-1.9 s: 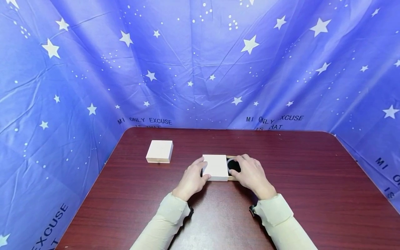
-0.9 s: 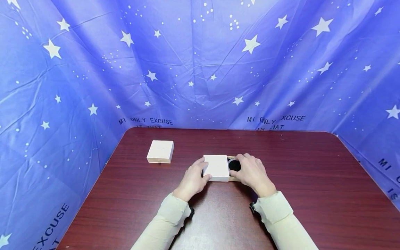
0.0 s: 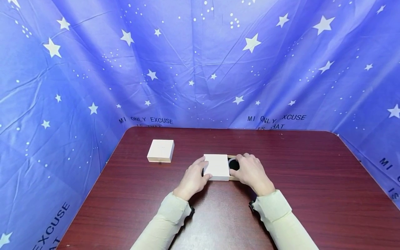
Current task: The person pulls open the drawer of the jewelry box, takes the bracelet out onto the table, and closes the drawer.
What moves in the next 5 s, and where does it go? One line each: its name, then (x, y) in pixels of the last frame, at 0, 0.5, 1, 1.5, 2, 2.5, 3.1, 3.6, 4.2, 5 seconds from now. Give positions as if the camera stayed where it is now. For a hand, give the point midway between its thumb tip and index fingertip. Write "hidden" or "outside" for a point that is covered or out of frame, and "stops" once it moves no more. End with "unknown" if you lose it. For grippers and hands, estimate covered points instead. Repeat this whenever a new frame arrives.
right hand: (238, 166) (239, 166) (239, 166) (239, 167) (238, 168) (239, 167) (243, 166) (243, 166) (244, 165) (246, 164)

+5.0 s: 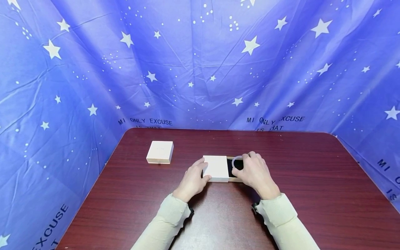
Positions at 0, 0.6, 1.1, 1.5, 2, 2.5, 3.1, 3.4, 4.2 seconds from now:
pale translucent bangle bracelet: (241, 164) (241, 164) (244, 164) (246, 164) (250, 164) (252, 164) (256, 163) (258, 162) (264, 162)
right hand: (245, 165) (245, 165) (249, 166) (251, 167) (254, 169) (257, 168) (261, 165) (263, 164) (269, 164)

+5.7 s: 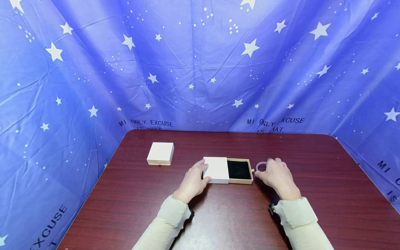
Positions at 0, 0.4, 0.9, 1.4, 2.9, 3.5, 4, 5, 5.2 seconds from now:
right hand: (267, 172) (267, 173) (267, 175) (268, 174) (267, 172) (267, 173) (266, 167) (257, 163) (256, 164)

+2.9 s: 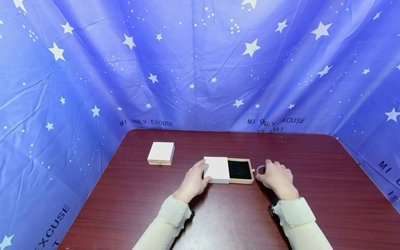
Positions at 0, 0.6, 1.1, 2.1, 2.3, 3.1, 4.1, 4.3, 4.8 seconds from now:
right hand: (268, 172) (268, 173) (266, 168) (258, 163) (256, 164) (252, 166) stops

